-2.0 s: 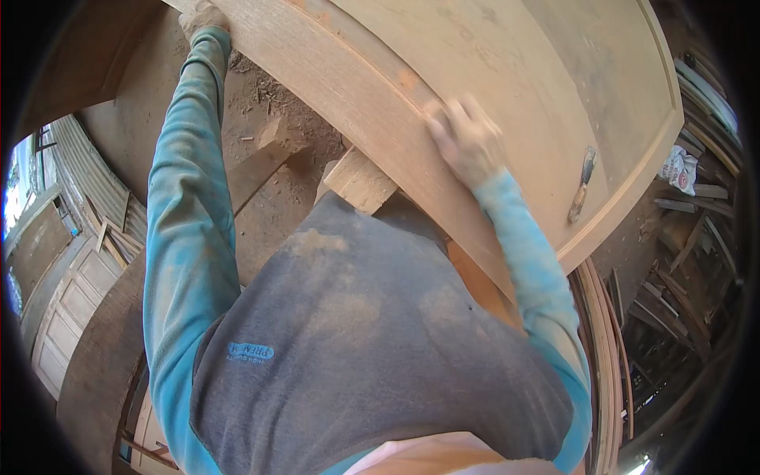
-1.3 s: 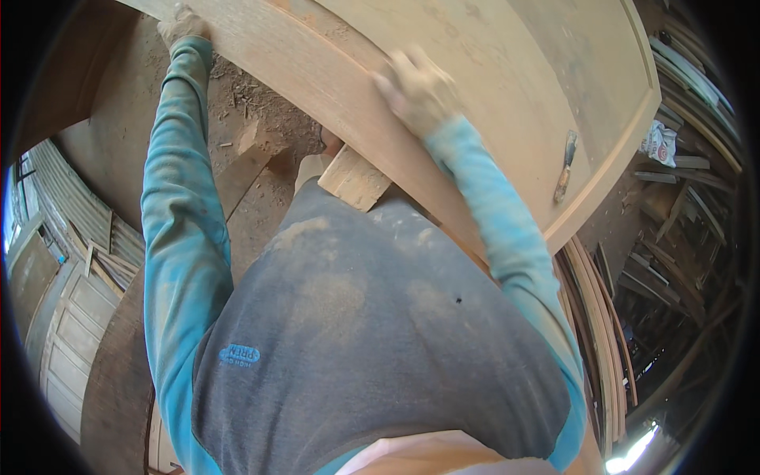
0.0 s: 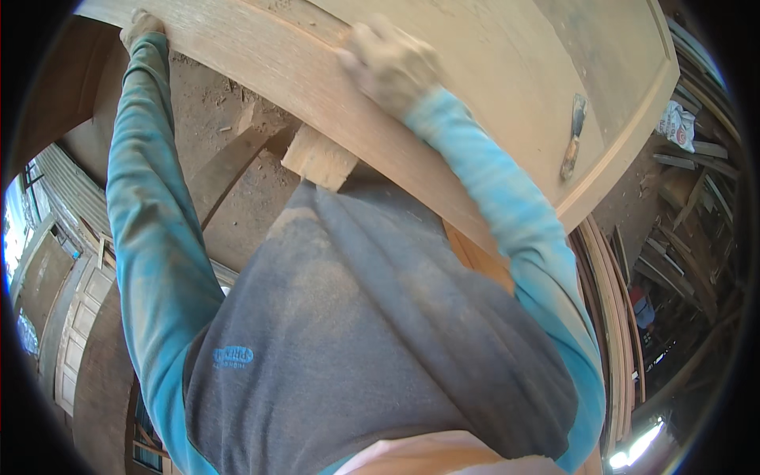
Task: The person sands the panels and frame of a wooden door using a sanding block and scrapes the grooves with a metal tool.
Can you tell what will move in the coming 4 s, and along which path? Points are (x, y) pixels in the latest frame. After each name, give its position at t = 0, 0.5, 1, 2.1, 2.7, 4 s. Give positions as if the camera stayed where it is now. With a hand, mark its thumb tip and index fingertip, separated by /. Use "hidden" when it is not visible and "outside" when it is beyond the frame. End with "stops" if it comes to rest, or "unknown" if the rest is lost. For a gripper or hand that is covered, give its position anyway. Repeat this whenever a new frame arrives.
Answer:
sanding block wrapped in reddish sandpaper: (356, 46) (405, 82) (358, 54) (459, 141) (506, 187) (512, 184)
left hand: (141, 9)/(137, 28) (134, 22)/(134, 33) (132, 26)/(128, 32) (126, 29)/(123, 32) (145, 7)/(145, 21) outside
right hand: (346, 55)/(360, 45) (400, 93)/(418, 86) (358, 64)/(377, 57) (453, 148)/(469, 144) (496, 189)/(512, 189) (503, 184)/(520, 185)

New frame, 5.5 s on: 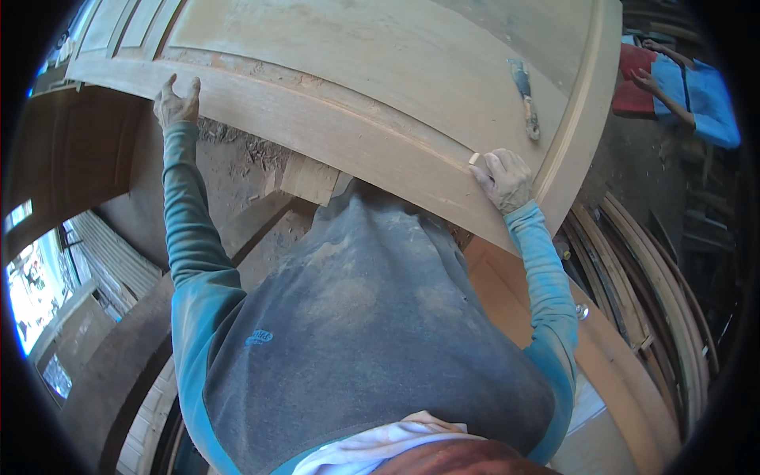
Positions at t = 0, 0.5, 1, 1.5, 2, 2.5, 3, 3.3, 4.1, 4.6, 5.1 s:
sanding block wrapped in reddish sandpaper: (481, 165) (454, 150) (360, 99) (258, 60) (190, 43) (187, 42) (199, 47) (222, 54) (204, 56) (223, 58) (200, 53)
left hand: (196, 82)/(170, 76) (182, 82)/(161, 107) (182, 87)/(164, 108) (169, 84)/(156, 103) (151, 71)/(136, 90) stops
right hand: (472, 168)/(488, 159) (444, 151)/(459, 144) (351, 102)/(365, 93) (252, 64)/(264, 54) (183, 47)/(196, 36) (179, 47)/(192, 37) (193, 52)/(203, 41) (216, 59)/(224, 50) (193, 58)/(203, 49) (213, 62)/(224, 53) (192, 58)/(203, 51)

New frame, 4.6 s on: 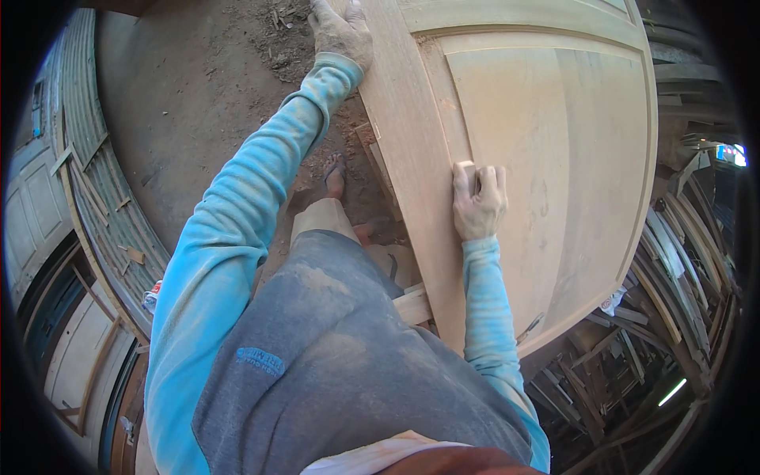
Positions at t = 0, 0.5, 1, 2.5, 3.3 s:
sanding block wrapped in reddish sandpaper: (468, 177) (454, 119) (451, 104) (451, 117) (472, 238)
left hand: (353, 0)/outside (358, 9)/outside (358, 2)/outside outside outside
right hand: (456, 161)/(469, 165) (443, 109)/(455, 117) (444, 96)/(458, 98) (438, 117)/(448, 114) (465, 226)/(471, 223)

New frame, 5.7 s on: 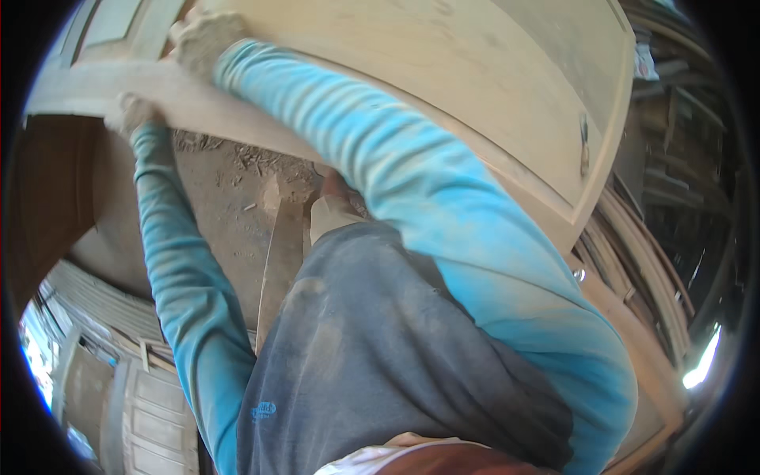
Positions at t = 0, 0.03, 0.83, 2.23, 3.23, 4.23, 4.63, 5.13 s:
sanding block wrapped in reddish sandpaper: (185, 32) (188, 32) (493, 160) (526, 193) (531, 192) (403, 106) (479, 155) (458, 139)
left hand: (140, 88)/(129, 89) (139, 84)/(129, 87) (159, 99)/(156, 128) (131, 111)/(129, 114) (156, 105)/(152, 109) (176, 91)/(168, 105) (182, 99)/(176, 115) (191, 94)/(175, 122)
right hand: (177, 48)/(191, 34) (182, 45)/(197, 30) (491, 169)/(500, 161) (519, 202)/(530, 195) (524, 196)/(539, 194) (389, 112)/(409, 101) (471, 158)/(481, 150) (444, 140)/(453, 132)

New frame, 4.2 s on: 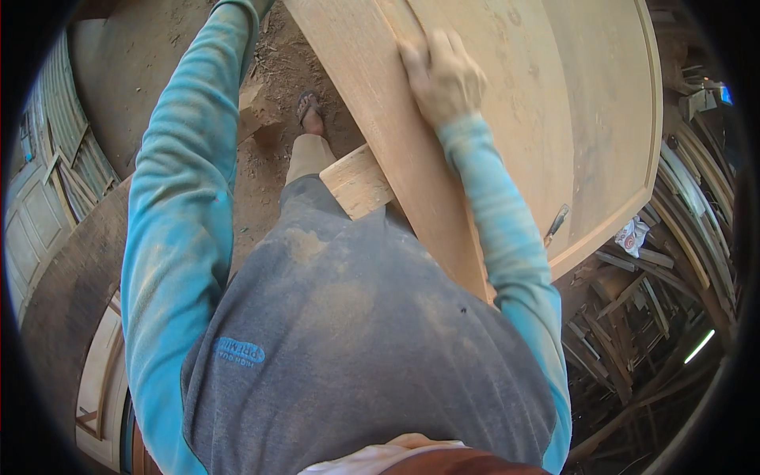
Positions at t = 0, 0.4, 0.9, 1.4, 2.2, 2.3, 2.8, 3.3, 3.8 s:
sanding block wrapped in reddish sandpaper: (419, 52) (456, 150) (447, 117) outside outside outside (417, 36) outside (430, 66)
right hand: (403, 48)/(427, 53) (447, 148)/(461, 146) (433, 109)/(447, 108) outside outside outside (403, 29)/(425, 39) outside (420, 58)/(440, 68)

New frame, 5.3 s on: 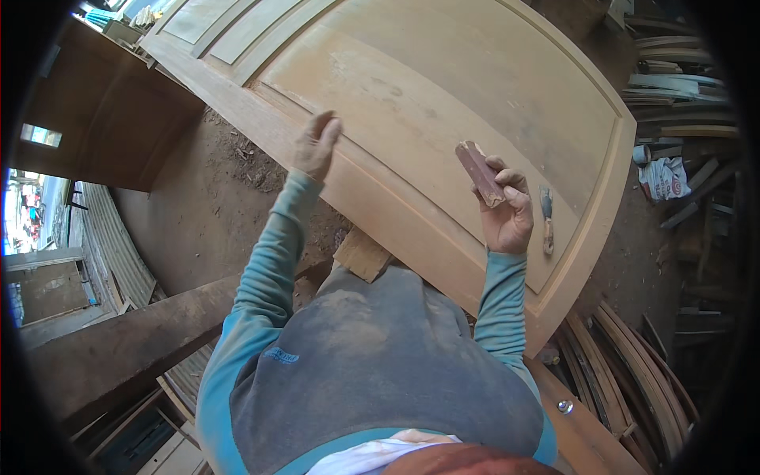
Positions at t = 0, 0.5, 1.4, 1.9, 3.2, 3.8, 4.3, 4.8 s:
sanding block wrapped in reddish sandpaper: (480, 173) (457, 186) (419, 214) (420, 227) (397, 237) (373, 221) (409, 237) (415, 232)
left hand: (337, 123)/(331, 109) (437, 170)/(437, 151) (409, 193)/(417, 171) (410, 212)/(418, 189) (391, 227)/(391, 209) (366, 220)/(368, 201) (408, 236)/(411, 219) (413, 232)/(416, 218)
right hand: (509, 192)/(502, 175) (483, 198)/(472, 171) (413, 250)/(432, 202) (410, 261)/(430, 219) (397, 246)/(399, 227) (371, 233)/(375, 212) (406, 244)/(406, 228) (410, 241)/(410, 225)

